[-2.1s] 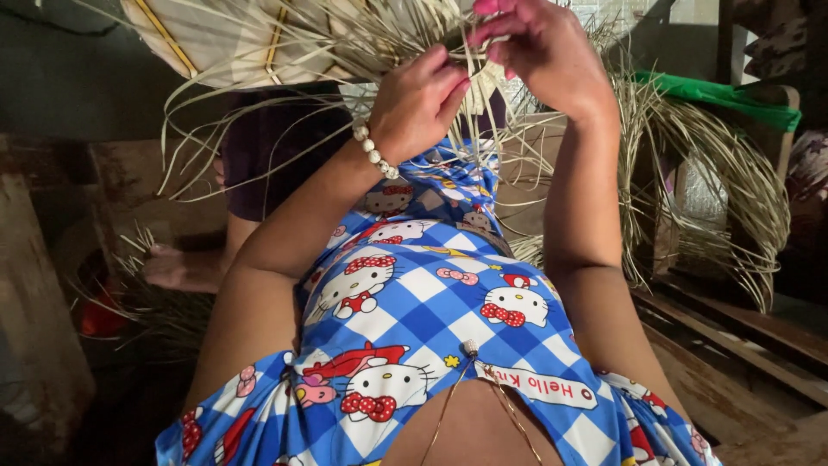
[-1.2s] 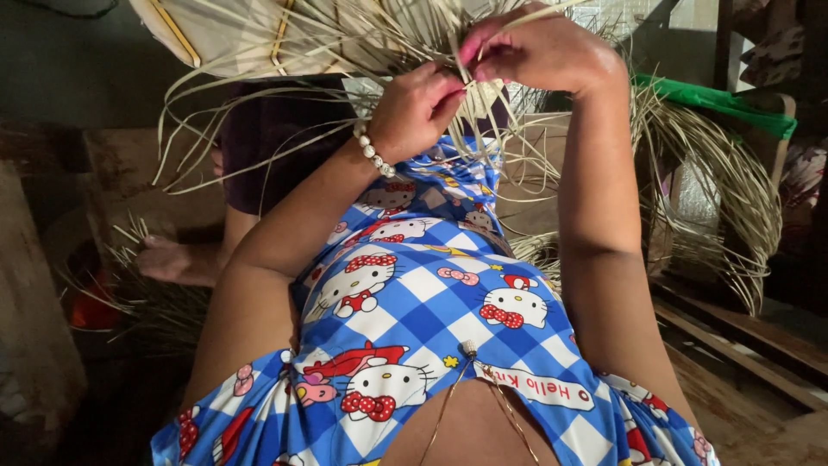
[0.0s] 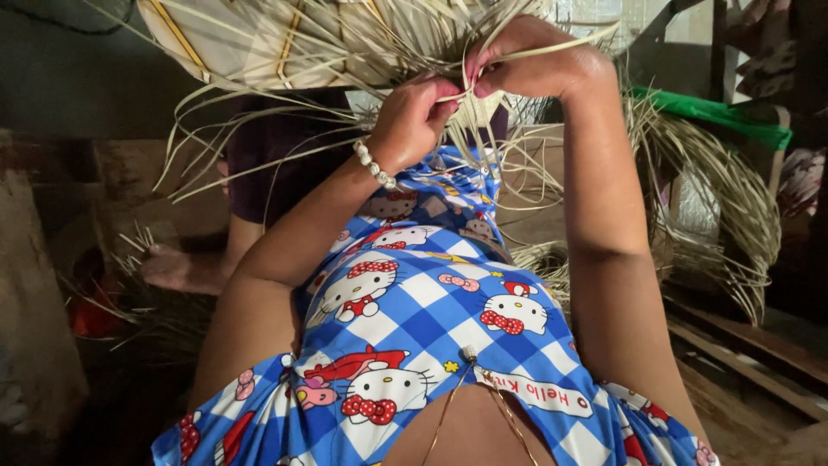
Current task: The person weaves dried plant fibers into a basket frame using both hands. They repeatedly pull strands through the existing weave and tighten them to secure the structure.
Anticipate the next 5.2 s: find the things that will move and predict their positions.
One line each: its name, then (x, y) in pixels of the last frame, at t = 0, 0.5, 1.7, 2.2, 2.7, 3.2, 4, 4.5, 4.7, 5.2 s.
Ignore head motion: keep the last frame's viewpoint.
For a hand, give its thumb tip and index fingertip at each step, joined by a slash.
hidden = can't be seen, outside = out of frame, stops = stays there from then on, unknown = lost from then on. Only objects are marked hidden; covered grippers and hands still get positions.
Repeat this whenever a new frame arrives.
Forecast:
left hand: (452, 102)/(458, 93) (459, 103)/(460, 93) (455, 96)/(455, 103) (479, 99)/(476, 101) (472, 101)/(470, 94) (471, 105)/(472, 100) (470, 109)/(471, 103) (468, 108)/(471, 99) (470, 107)/(473, 103) (467, 93)/(471, 88)
right hand: (484, 92)/(473, 90) (470, 84)/(467, 80) (550, 6)/(552, 10) (460, 111)/(458, 111) (496, 105)/(495, 125) (478, 111)/(477, 120) (498, 99)/(488, 121) (491, 94)/(483, 103) (506, 87)/(506, 83) (484, 101)/(481, 98)

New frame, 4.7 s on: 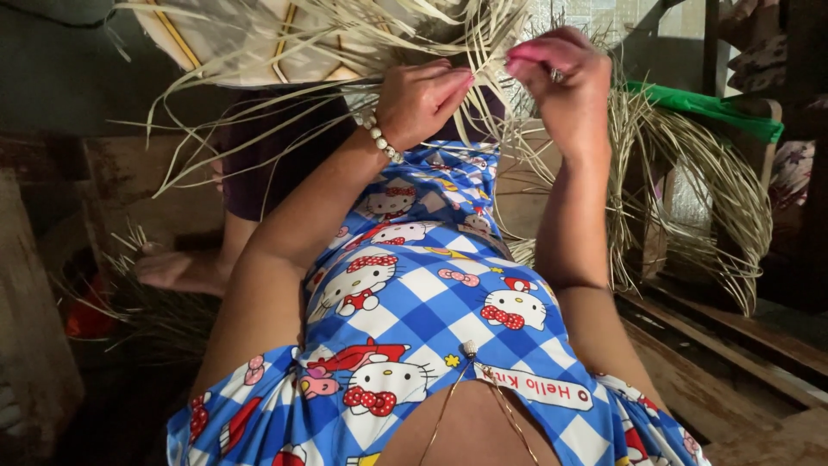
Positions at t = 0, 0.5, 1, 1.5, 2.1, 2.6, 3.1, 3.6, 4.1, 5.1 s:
partly woven straw basket with loose strands: (481, 54) (474, 53) (476, 47) (481, 59) (482, 63) (475, 72) (477, 70) (475, 75) (475, 71) (485, 79)
left hand: (469, 83)/(472, 80) (466, 69)/(471, 64) (469, 71)/(468, 85) (466, 75)/(474, 70) (466, 73)/(464, 74) (477, 90)/(461, 81) (480, 94)/(481, 71) (484, 94)/(480, 71) (487, 104)/(462, 93) (473, 94)/(465, 108)
right hand: (507, 59)/(507, 55) (485, 73)/(482, 69) (467, 103)/(471, 102) (479, 94)/(479, 98) (479, 110)/(475, 106) (467, 38)/(461, 51) (478, 9)/(524, 7) (468, 54)/(464, 54) (488, 15)/(464, 21) (481, 120)/(484, 119)

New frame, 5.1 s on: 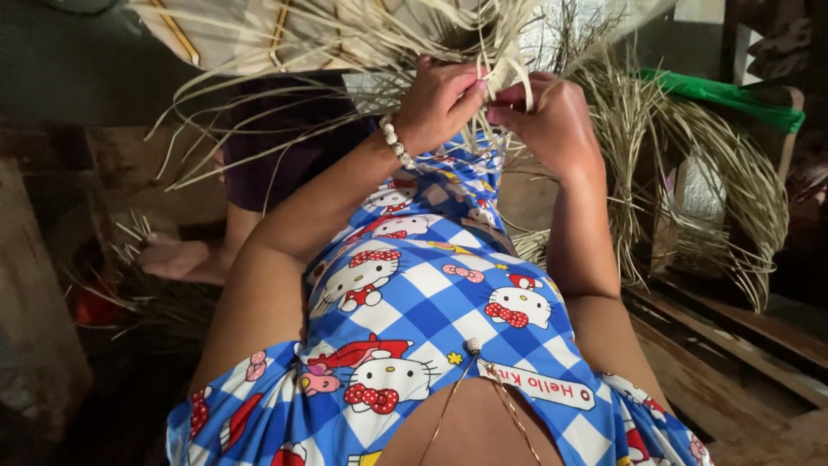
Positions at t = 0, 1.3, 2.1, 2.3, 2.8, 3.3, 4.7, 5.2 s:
partly woven straw basket with loose strands: (497, 67) (495, 68) (491, 71) (490, 72) (493, 77) (488, 76) (477, 39) (482, 36)
left hand: (484, 82)/(475, 98) (497, 96)/(474, 92) (494, 113)/(480, 86) (498, 105)/(483, 86) (486, 107)/(470, 85) (474, 98)/(474, 83) (476, 55)/(466, 52) (471, 58)/(460, 68)
right hand: (492, 111)/(496, 109) (570, 23)/(589, 28) (494, 26)/(486, 35) (530, 15)/(522, 18) (505, 104)/(498, 110) (477, 121)/(477, 122) (490, 17)/(477, 31) (514, 36)/(513, 35)

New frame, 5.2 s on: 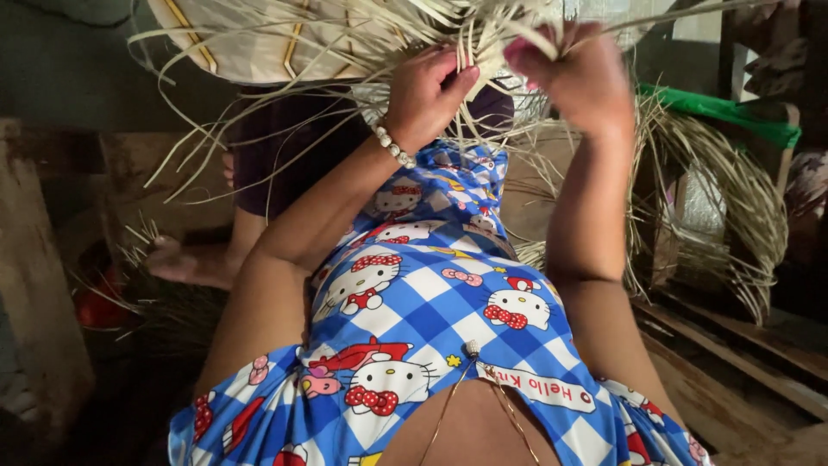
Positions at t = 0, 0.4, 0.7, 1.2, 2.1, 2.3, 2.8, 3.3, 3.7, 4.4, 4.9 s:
partly woven straw basket with loose strands: (484, 49) (490, 45) (491, 49) (484, 46) (500, 52) (499, 56) (475, 74) (468, 75) (464, 77) (466, 88) (469, 89)
left hand: (474, 70)/(463, 79) (479, 74)/(477, 74) (489, 83)/(491, 68) (489, 83)/(478, 86) (495, 46)/(470, 70) (496, 44)/(476, 64) unknown
right hand: (514, 50)/(514, 48) (501, 66)/(501, 65) (506, 78)/(507, 78) (490, 56)/(492, 57) (542, 225)/(521, 204) (484, 136)/(503, 85) (498, 129)/(494, 140) (531, 111)/(528, 77) (482, 76)/(465, 19) (483, 100)/(463, 72) (485, 87)/(468, 80)

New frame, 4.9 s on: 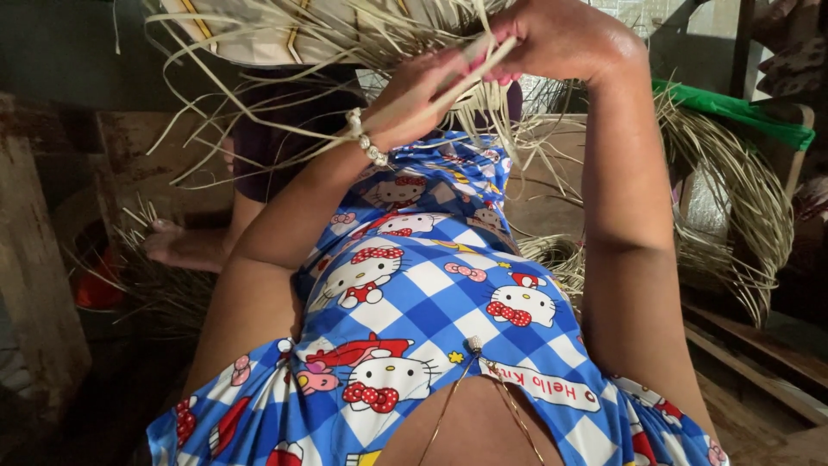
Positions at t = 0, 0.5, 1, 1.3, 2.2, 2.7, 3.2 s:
partly woven straw basket with loose strands: (479, 80) (476, 83) (464, 84) (467, 91) (523, 83) (554, 93) (491, 95)
left hand: (469, 89)/(468, 76) (435, 80)/(433, 87) (303, 68)/(301, 47) (401, 147)/(390, 161) (508, 99)/(505, 89) unknown
right hand: (495, 79)/(478, 71) (504, 80)/(474, 72) (480, 83)/(468, 76) (492, 105)/(483, 100) (510, 155)/(509, 159) (506, 149)/(502, 145) (523, 85)/(522, 86)

